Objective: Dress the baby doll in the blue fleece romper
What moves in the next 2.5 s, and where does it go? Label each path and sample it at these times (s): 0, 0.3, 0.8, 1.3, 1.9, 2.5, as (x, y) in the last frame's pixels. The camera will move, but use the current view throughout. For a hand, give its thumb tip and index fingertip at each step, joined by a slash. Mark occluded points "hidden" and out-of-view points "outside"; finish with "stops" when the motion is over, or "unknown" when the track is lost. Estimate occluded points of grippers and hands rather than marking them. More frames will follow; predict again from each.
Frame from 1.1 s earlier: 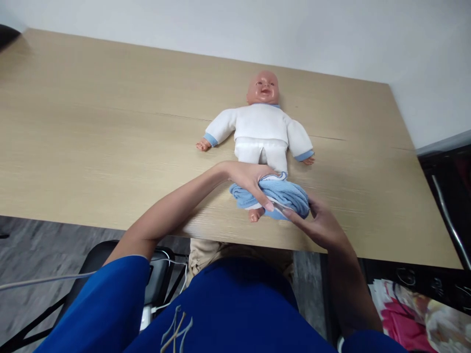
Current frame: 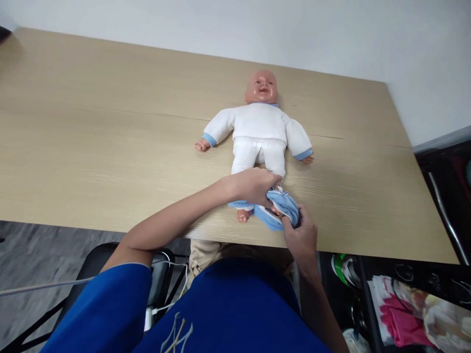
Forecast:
blue fleece romper: (275, 207) (273, 207) (272, 204) (269, 189) (261, 188) (260, 181)
left hand: (269, 205)/(273, 191) (264, 202)/(269, 186) (264, 202)/(270, 183) (263, 195)/(265, 187) (238, 188)/(239, 178) (238, 163)/(237, 166)
right hand: (282, 214)/(286, 211) (279, 215)/(283, 203) (274, 210)/(278, 200) (281, 202)/(289, 198) (289, 180)/(289, 178) (284, 161)/(282, 164)

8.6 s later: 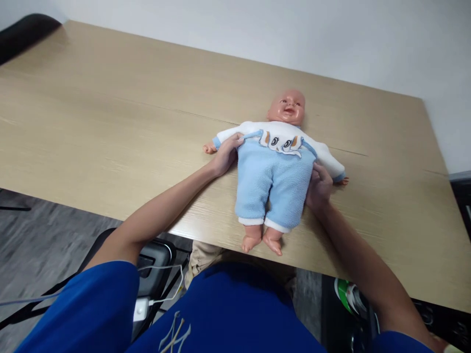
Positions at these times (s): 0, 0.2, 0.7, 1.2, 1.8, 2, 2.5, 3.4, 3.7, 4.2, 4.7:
baby doll in white top: (277, 161) (277, 161) (277, 161) (275, 166) (270, 161) (266, 162) (271, 159) (275, 155) (275, 155) (275, 155) (277, 160)
left hand: (246, 136)/(242, 146) (251, 139)/(244, 146) (248, 136)/(246, 142) (247, 142)/(247, 143) (239, 153)/(242, 145) (228, 138)/(233, 137) (241, 123)/(237, 130) (262, 125)/(258, 124) (268, 125)/(264, 124) (253, 123)/(257, 120) (308, 150)/(310, 142)

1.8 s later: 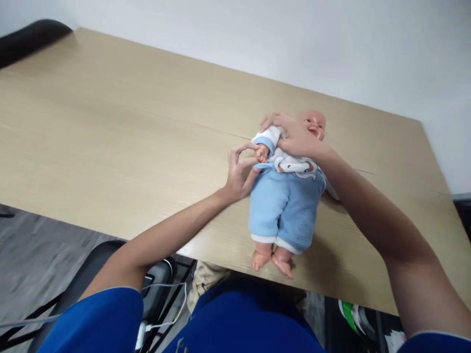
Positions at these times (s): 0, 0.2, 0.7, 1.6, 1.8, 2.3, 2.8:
left hand: (258, 172)/(261, 164) (248, 156)/(250, 155) (257, 139)/(250, 145) (275, 141)/(271, 140) (282, 142)/(277, 140) (265, 138)/(269, 136) (320, 167)/(322, 160)
right hand: (270, 142)/(261, 135) (266, 144)/(260, 136) (274, 148)/(279, 149) (287, 143)/(291, 146) (289, 142)/(291, 146) (307, 153)/(313, 162) (339, 199)/(348, 188)

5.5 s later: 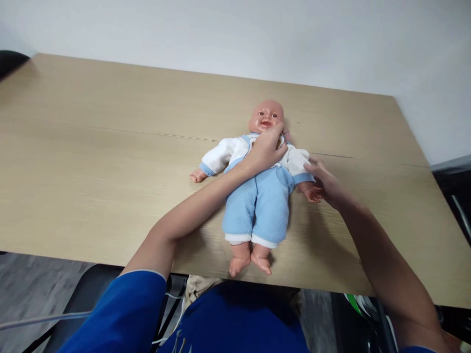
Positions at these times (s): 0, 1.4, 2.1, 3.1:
left hand: (281, 145)/(287, 142) (234, 169)/(232, 169) (231, 166)/(226, 170) (239, 158)/(240, 153)

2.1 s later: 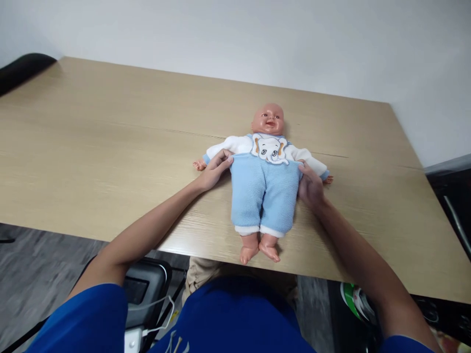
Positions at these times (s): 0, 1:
left hand: (234, 159)/(230, 164) (242, 151)/(243, 148)
right hand: (297, 164)/(297, 168) (290, 175)/(296, 163)

